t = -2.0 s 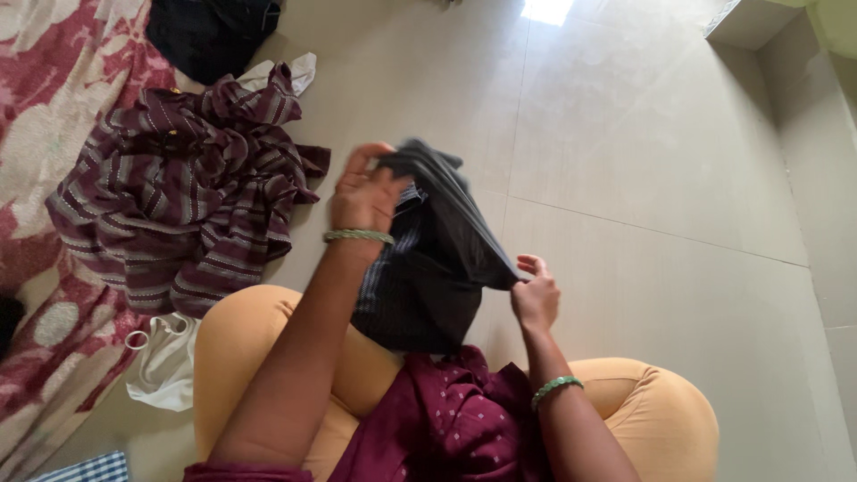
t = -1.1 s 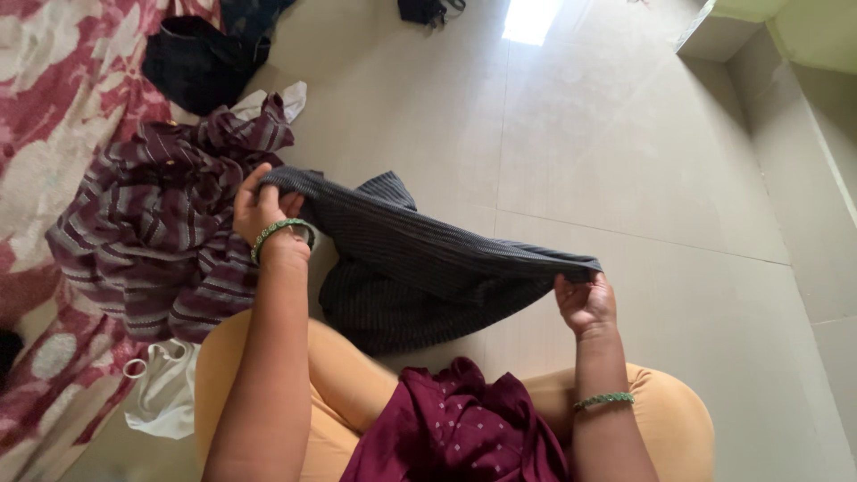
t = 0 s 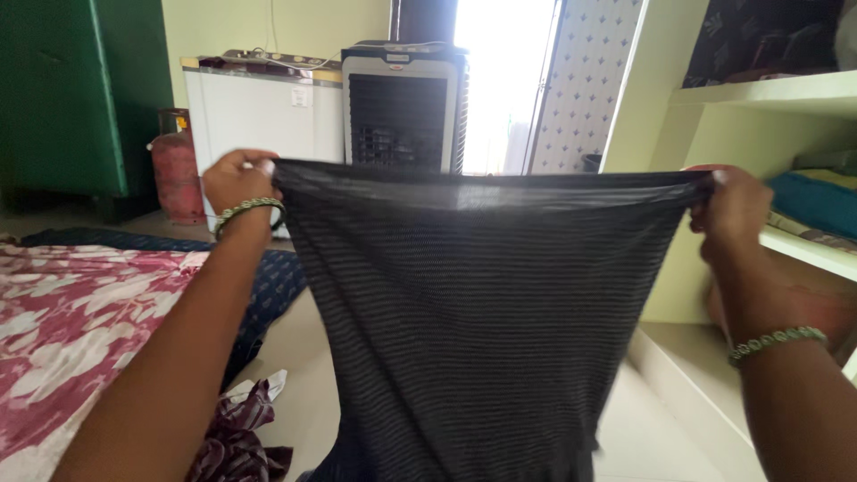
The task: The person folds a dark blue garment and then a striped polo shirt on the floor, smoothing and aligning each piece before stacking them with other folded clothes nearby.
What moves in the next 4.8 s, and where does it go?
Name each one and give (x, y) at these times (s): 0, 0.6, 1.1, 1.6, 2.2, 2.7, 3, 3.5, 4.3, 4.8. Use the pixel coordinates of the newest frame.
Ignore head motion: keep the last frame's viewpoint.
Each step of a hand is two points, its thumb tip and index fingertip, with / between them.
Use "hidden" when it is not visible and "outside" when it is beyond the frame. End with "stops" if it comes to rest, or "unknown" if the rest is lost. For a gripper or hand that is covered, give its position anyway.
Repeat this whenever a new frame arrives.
dark gray striped polo shirt: (475, 321) (466, 362) (480, 202) (465, 388) (459, 409) (457, 410) (454, 412) (454, 410) (453, 404) (451, 431)
left hand: (269, 164)/(276, 157) (321, 221)/(347, 243) (332, 159)/(348, 161) (358, 463)/(358, 456) outside outside outside outside outside outside
right hand: (719, 175)/(694, 175) (618, 241)/(599, 238) (646, 178)/(644, 150) (582, 458)/(589, 446) outside outside outside outside outside outside

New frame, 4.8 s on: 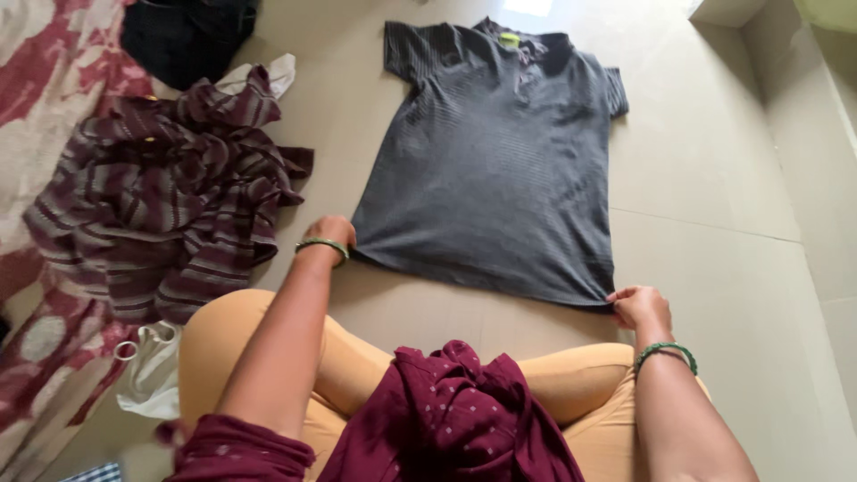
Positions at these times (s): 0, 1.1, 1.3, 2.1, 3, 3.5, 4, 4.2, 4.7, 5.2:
dark gray striped polo shirt: (495, 167) (489, 186) (485, 189) (475, 192) (474, 207) (489, 220) (492, 224) (497, 224) (479, 239) (468, 235)
left hand: (341, 241)/(348, 237) (382, 294)/(384, 212) (374, 308)/(371, 220) (363, 320)/(368, 228) (376, 317)/(370, 230) (363, 315)/(357, 264) (371, 289)/(365, 272) (376, 231)/(363, 218) (368, 212)/(344, 187) (345, 186)/(335, 187)
right hand: (621, 303)/(610, 299) (486, 252)/(496, 225) (383, 248)/(386, 215) (484, 226)/(516, 209) (540, 249)/(567, 226) (565, 293)/(587, 266) (573, 280)/(589, 276) (546, 269)/(547, 254) (498, 301)/(484, 287) (496, 308)/(482, 294)

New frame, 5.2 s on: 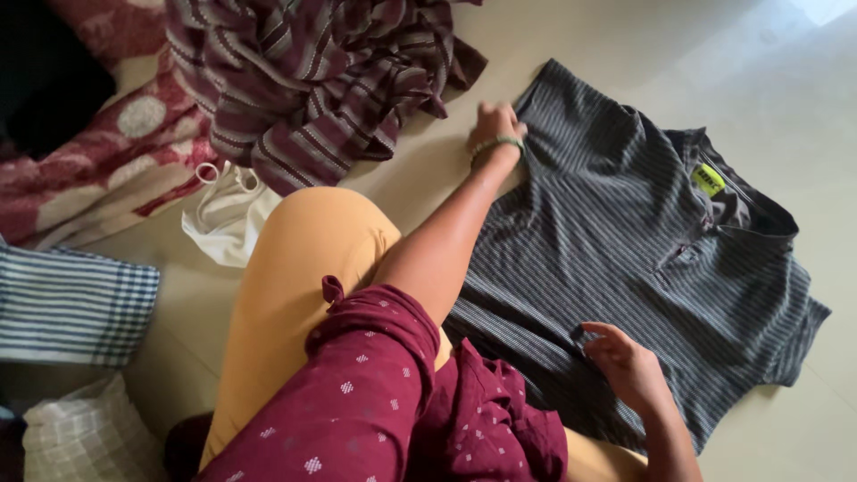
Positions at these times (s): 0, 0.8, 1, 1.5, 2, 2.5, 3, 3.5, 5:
dark gray striped polo shirt: (616, 261) (605, 268) (579, 259) (576, 255) (575, 247) (572, 248) (561, 246) (570, 254) (584, 271)
left hand: (523, 128)/(511, 123) (532, 272)/(560, 187) (516, 276)/(544, 189) (514, 270)/(542, 183) (512, 268)/(542, 179) (517, 268)/(542, 179) (553, 221)/(569, 211) (580, 221)/(595, 213) (512, 223)/(511, 206)
right hand: (593, 352)/(587, 327) (553, 258)/(580, 224) (629, 291)/(664, 261) (778, 328)/(776, 326) (563, 307)/(570, 286) (580, 285)/(590, 295) (597, 307)/(592, 295) (582, 328)/(588, 309) (659, 349)/(649, 363)

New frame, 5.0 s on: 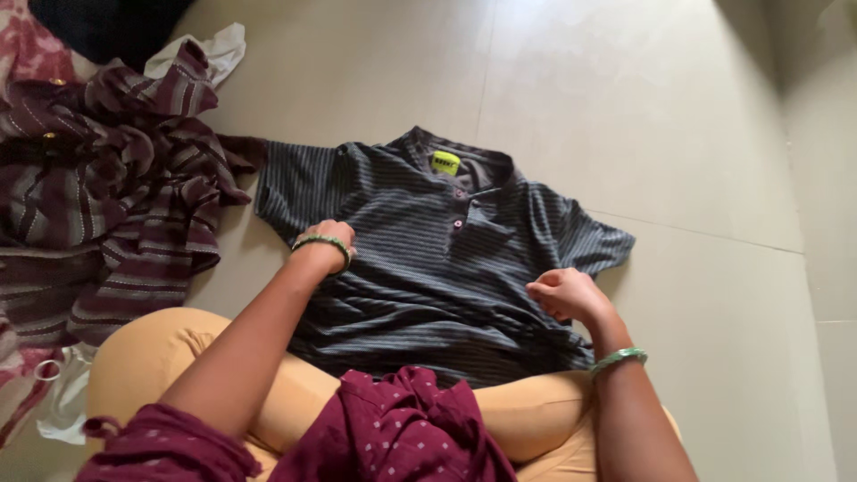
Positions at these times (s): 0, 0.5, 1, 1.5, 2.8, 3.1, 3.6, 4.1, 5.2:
dark gray striped polo shirt: (442, 261) (450, 242) (458, 229) (455, 235) (466, 195) (464, 188) (477, 185) (491, 204) (496, 178)
left hand: (361, 259)/(356, 244) (372, 234)/(376, 180) (405, 266)/(398, 212) (399, 291)/(378, 275) (380, 257)/(383, 196) (347, 206)/(335, 183) (364, 215)/(356, 211) (323, 179)/(324, 176) (259, 164)/(268, 143)
right hand: (527, 288)/(531, 302) (533, 247)/(544, 225) (507, 261)/(525, 233) (500, 274)/(520, 288) (507, 248)/(533, 220) (552, 240)/(560, 232) (605, 264)/(612, 267) (661, 263)/(673, 257) (748, 287)/(759, 258)

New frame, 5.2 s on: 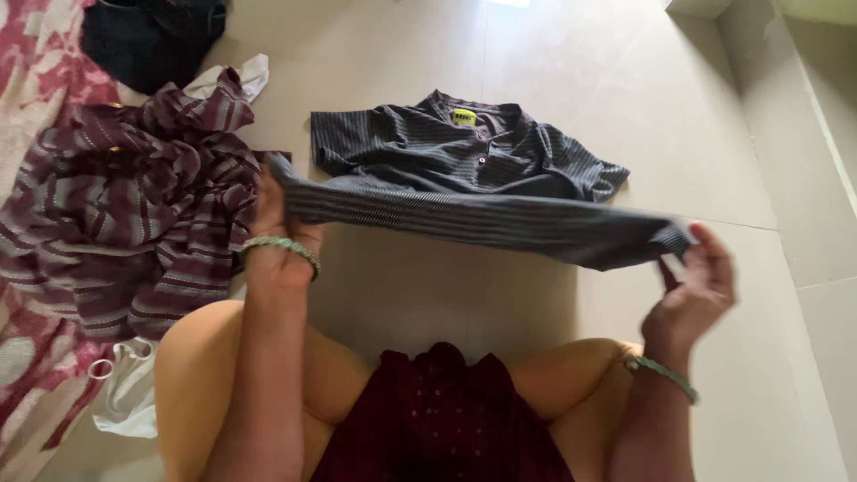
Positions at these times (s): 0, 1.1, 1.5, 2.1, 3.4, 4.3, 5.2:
dark gray striped polo shirt: (475, 181) (452, 233) (440, 217) (438, 210) (456, 207) (458, 226) (481, 183)
left hand: (267, 187)/(274, 169) (351, 154)/(344, 127) (356, 246)/(322, 246) (320, 302)/(286, 286) (373, 249)/(354, 247) (356, 196)/(335, 172) (355, 204)/(346, 201)
right hand: (699, 253)/(704, 227) (589, 193)/(634, 145) (532, 282)/(557, 244) (549, 273)/(574, 256) (560, 259)/(567, 265) (589, 185)/(597, 172) (620, 243)/(610, 249)

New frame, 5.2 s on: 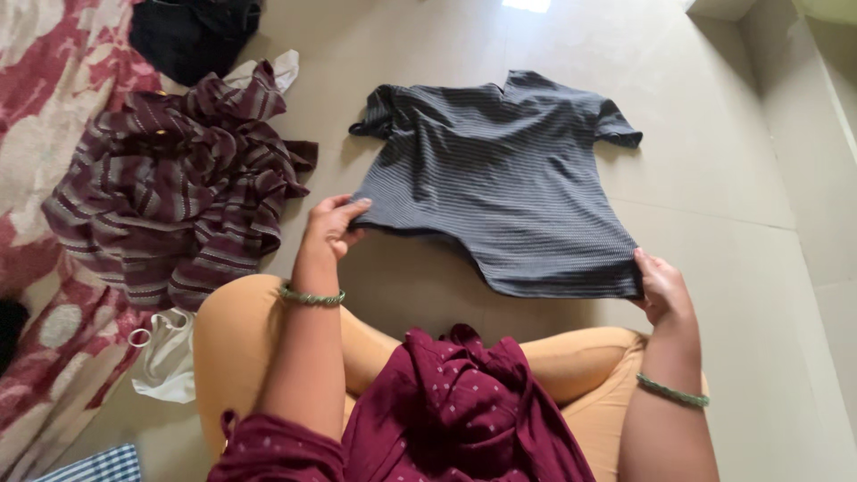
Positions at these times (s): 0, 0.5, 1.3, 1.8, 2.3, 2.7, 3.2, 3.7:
dark gray striped polo shirt: (495, 181) (487, 190) (483, 179) (481, 177) (485, 179) (485, 194) (491, 244) (486, 288)
left hand: (364, 199)/(354, 195) (350, 212)/(343, 215) (479, 253)/(477, 242) (480, 252)/(480, 242) (479, 260)/(486, 241) (475, 275)/(530, 238) (446, 307)/(479, 277) (411, 282)/(426, 255)
right hand: (640, 248)/(628, 254) (618, 280)/(626, 269) (492, 258)/(493, 246) (488, 263)/(489, 248) (495, 262)/(497, 241) (512, 282)/(506, 289) (662, 286)/(653, 308) (767, 300)/(758, 313)

